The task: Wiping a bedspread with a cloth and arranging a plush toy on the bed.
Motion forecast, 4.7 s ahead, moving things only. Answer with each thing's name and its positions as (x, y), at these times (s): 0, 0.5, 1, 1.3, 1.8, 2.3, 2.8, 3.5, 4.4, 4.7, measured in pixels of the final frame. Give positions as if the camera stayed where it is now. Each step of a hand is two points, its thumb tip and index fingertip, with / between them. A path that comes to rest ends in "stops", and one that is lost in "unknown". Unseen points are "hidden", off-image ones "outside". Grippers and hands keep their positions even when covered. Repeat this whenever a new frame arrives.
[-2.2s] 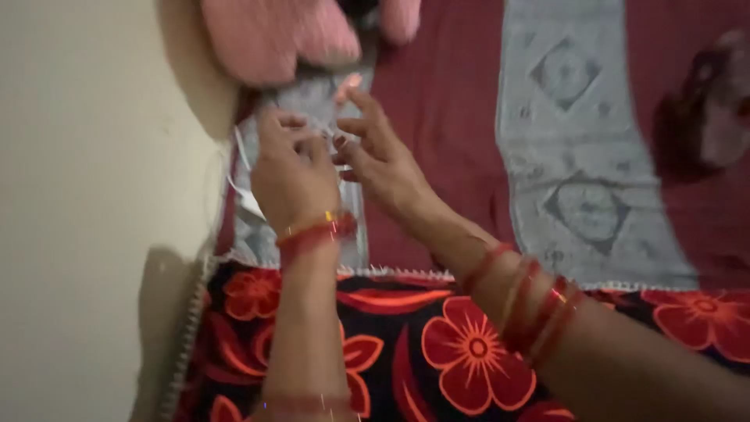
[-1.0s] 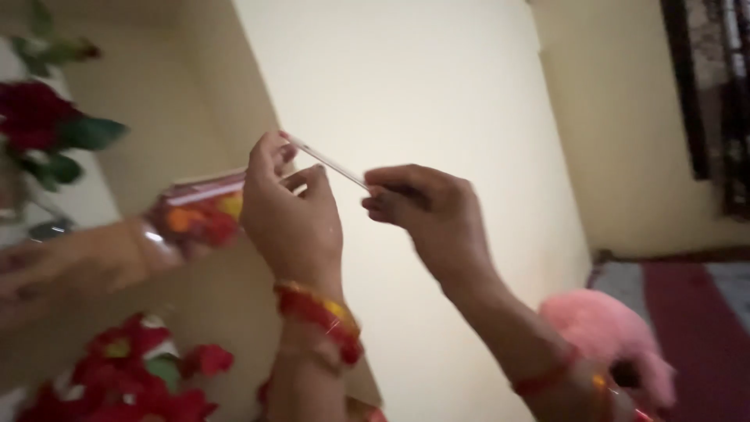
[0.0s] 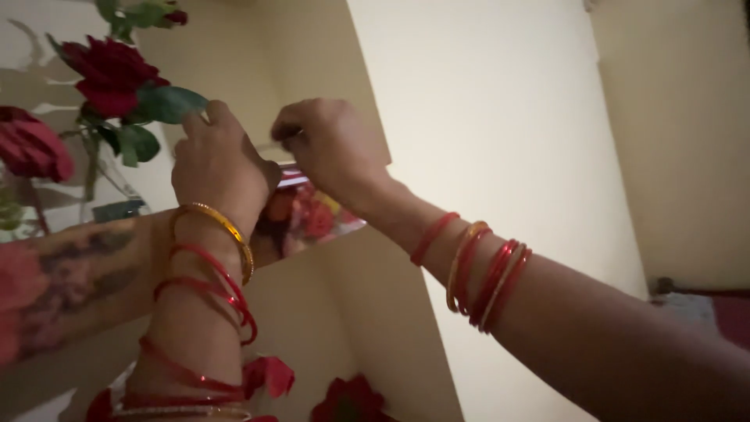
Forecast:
red checked cloth: (677, 333) (677, 333) (677, 333) (677, 333) (677, 333) (677, 333) (677, 333) (677, 333) (634, 328) (626, 334)
left hand: (261, 160)/(222, 124) (286, 153)/(252, 164) (245, 137)/(243, 138) (229, 81)/(235, 85) (459, 213)/(457, 194) (511, 265)/(510, 262) (533, 337)/(532, 323) (566, 342)/(558, 325) (627, 371)/(614, 331) (628, 370)/(612, 331)
right hand: (290, 137)/(275, 130) (284, 138)/(272, 131) (281, 131)/(254, 114) (264, 96)/(231, 74) (468, 204)/(453, 199) (538, 275)/(527, 264) (543, 332)/(537, 322) (565, 344)/(564, 325) (625, 358)/(621, 337) (617, 367)/(610, 347)

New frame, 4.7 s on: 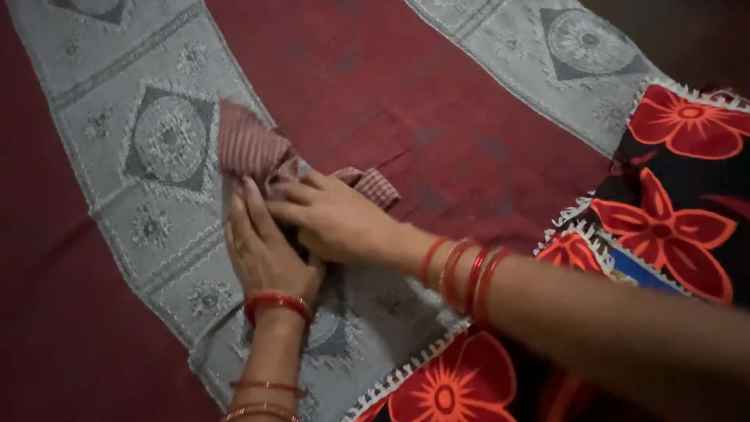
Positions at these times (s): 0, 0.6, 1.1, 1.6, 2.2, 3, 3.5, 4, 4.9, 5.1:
red checked cloth: (272, 158) (314, 51) (333, 75) (338, 114) (396, 88) (409, 92) (390, 54) (490, 28) (410, 103) (345, 157)
left hand: (320, 230)/(244, 176) (320, 173)/(278, 145) (315, 175)/(274, 148) (315, 173)/(269, 152) (421, 158)/(379, 139) (428, 152)/(385, 135) (429, 150)/(383, 138) (431, 151)/(386, 136) (378, 222)/(313, 202) (375, 223)/(311, 204)
right hand: (302, 234)/(267, 206) (362, 65)/(344, 60) (394, 124)/(359, 76) (376, 200)/(346, 160) (479, 135)/(474, 127) (443, 129)/(403, 112) (415, 68)/(388, 54) (524, 68)/(506, 46) (423, 121)/(398, 116) (368, 156)/(340, 145)

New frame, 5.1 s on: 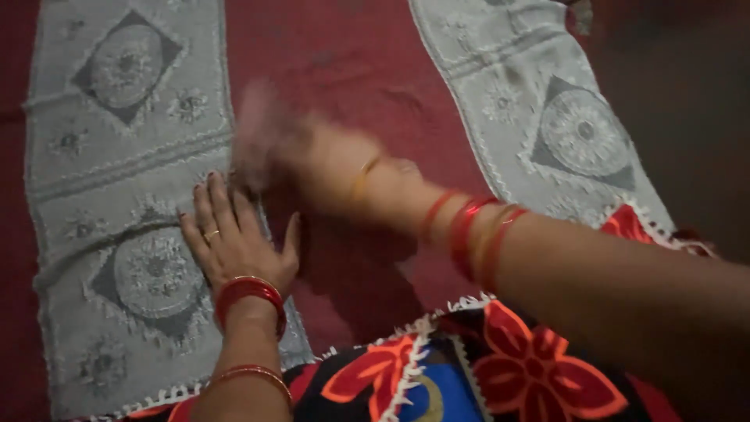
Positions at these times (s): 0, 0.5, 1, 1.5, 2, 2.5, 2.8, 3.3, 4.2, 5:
red checked cloth: (267, 135) (288, 179) (287, 113) (108, 163) outside (2, 237) (60, 194) outside outside outside
left hand: (293, 215)/(233, 170) (294, 223)/(228, 172) (289, 217)/(237, 164) (82, 280)/(55, 216) (54, 289)/(10, 245) (43, 297)/outside (48, 296)/outside outside outside outside
right hand: (314, 147)/(293, 126) (362, 209)/(319, 197) (333, 175)/(300, 154) (161, 248)/(132, 218) (75, 286)/(22, 273) (93, 287)/(47, 272) (118, 279)/(100, 226) outside outside outside

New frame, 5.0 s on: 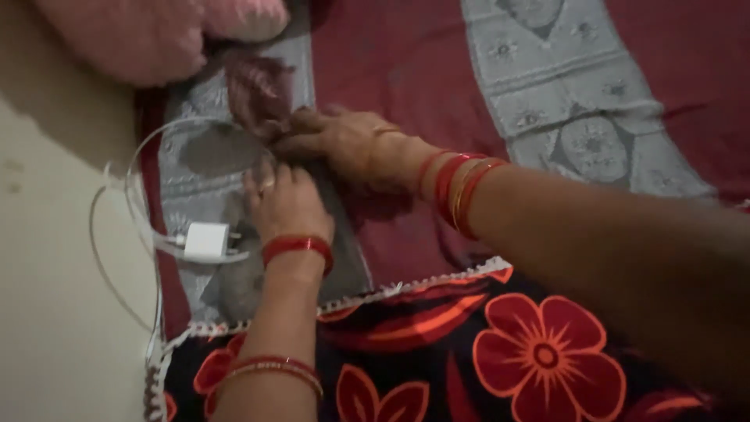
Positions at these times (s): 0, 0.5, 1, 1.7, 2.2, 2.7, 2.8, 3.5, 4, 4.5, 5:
red checked cloth: (260, 97) (393, 113) (545, 91) (679, 38) (674, 50) (687, 43) (679, 39) (735, 76) outside (734, 19) outside
left hand: (307, 196)/(291, 158) (399, 181)/(378, 143) (603, 160)/(613, 68) (712, 130)/(715, 42) (719, 139)/(675, 70) (707, 142)/(671, 73) (708, 143)/(672, 73) outside/(714, 100) outside (723, 57)/(714, 22) (662, 13)/outside
right hand: (318, 157)/(279, 136) (459, 203)/(415, 162) (619, 147)/(594, 126) (727, 109)/(704, 64) (700, 113)/(684, 72) (701, 106)/(699, 65) (700, 112)/(687, 68) outside outside outside/(724, 35) (717, 3)/outside

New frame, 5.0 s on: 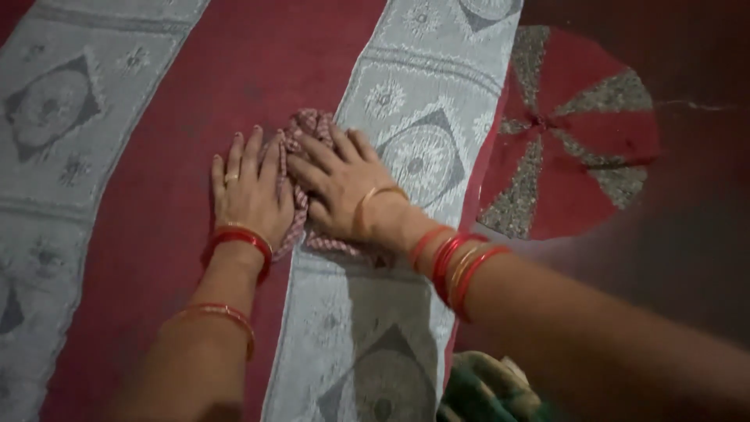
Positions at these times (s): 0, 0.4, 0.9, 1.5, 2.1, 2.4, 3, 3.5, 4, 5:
red checked cloth: (307, 147) (317, 144) (312, 144) (302, 146) (288, 171) (318, 94) (320, 139) outside outside outside
left hand: (287, 181)/(275, 139) (293, 180)/(283, 136) (296, 177)/(282, 139) (293, 191)/(273, 137) (281, 253)/(273, 187) (310, 145)/(318, 96) (294, 171)/(299, 133) (269, 61)/(247, 21) (334, 13)/outside (311, 11)/outside
right hand: (313, 205)/(293, 156) (321, 200)/(301, 154) (307, 199)/(298, 148) (302, 232)/(295, 151) (304, 234)/(279, 193) (369, 141)/(323, 127) (339, 200)/(305, 156) (290, 68)/(252, 20) outside outside

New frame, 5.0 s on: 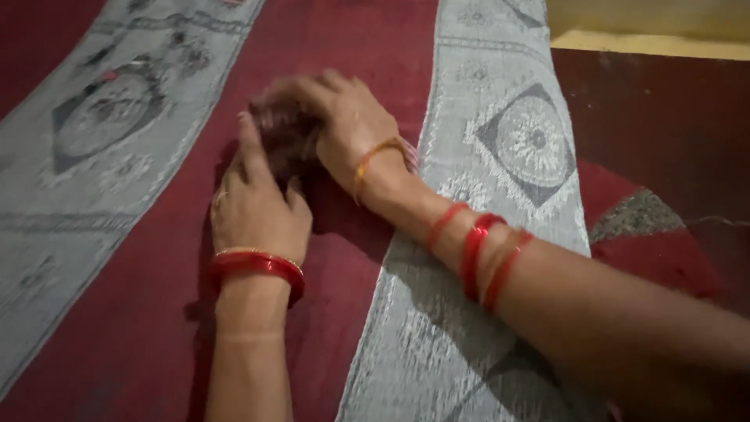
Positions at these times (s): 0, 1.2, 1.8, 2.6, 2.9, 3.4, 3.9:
red checked cloth: (284, 123) (335, 38) (372, 61) (377, 2) (427, 14) outside outside
left hand: (294, 185)/(235, 115) (350, 154)/(289, 94) (394, 129)/(362, 68) (387, 72)/(351, 37) (388, 77)/(360, 38) (311, 96)/(263, 84) (421, 10)/outside
right hand: (310, 126)/(278, 91) (377, 122)/(331, 56) (401, 108)/(378, 69) (416, 40)/(388, 1) (432, 45)/(441, 34) (445, 22)/outside outside

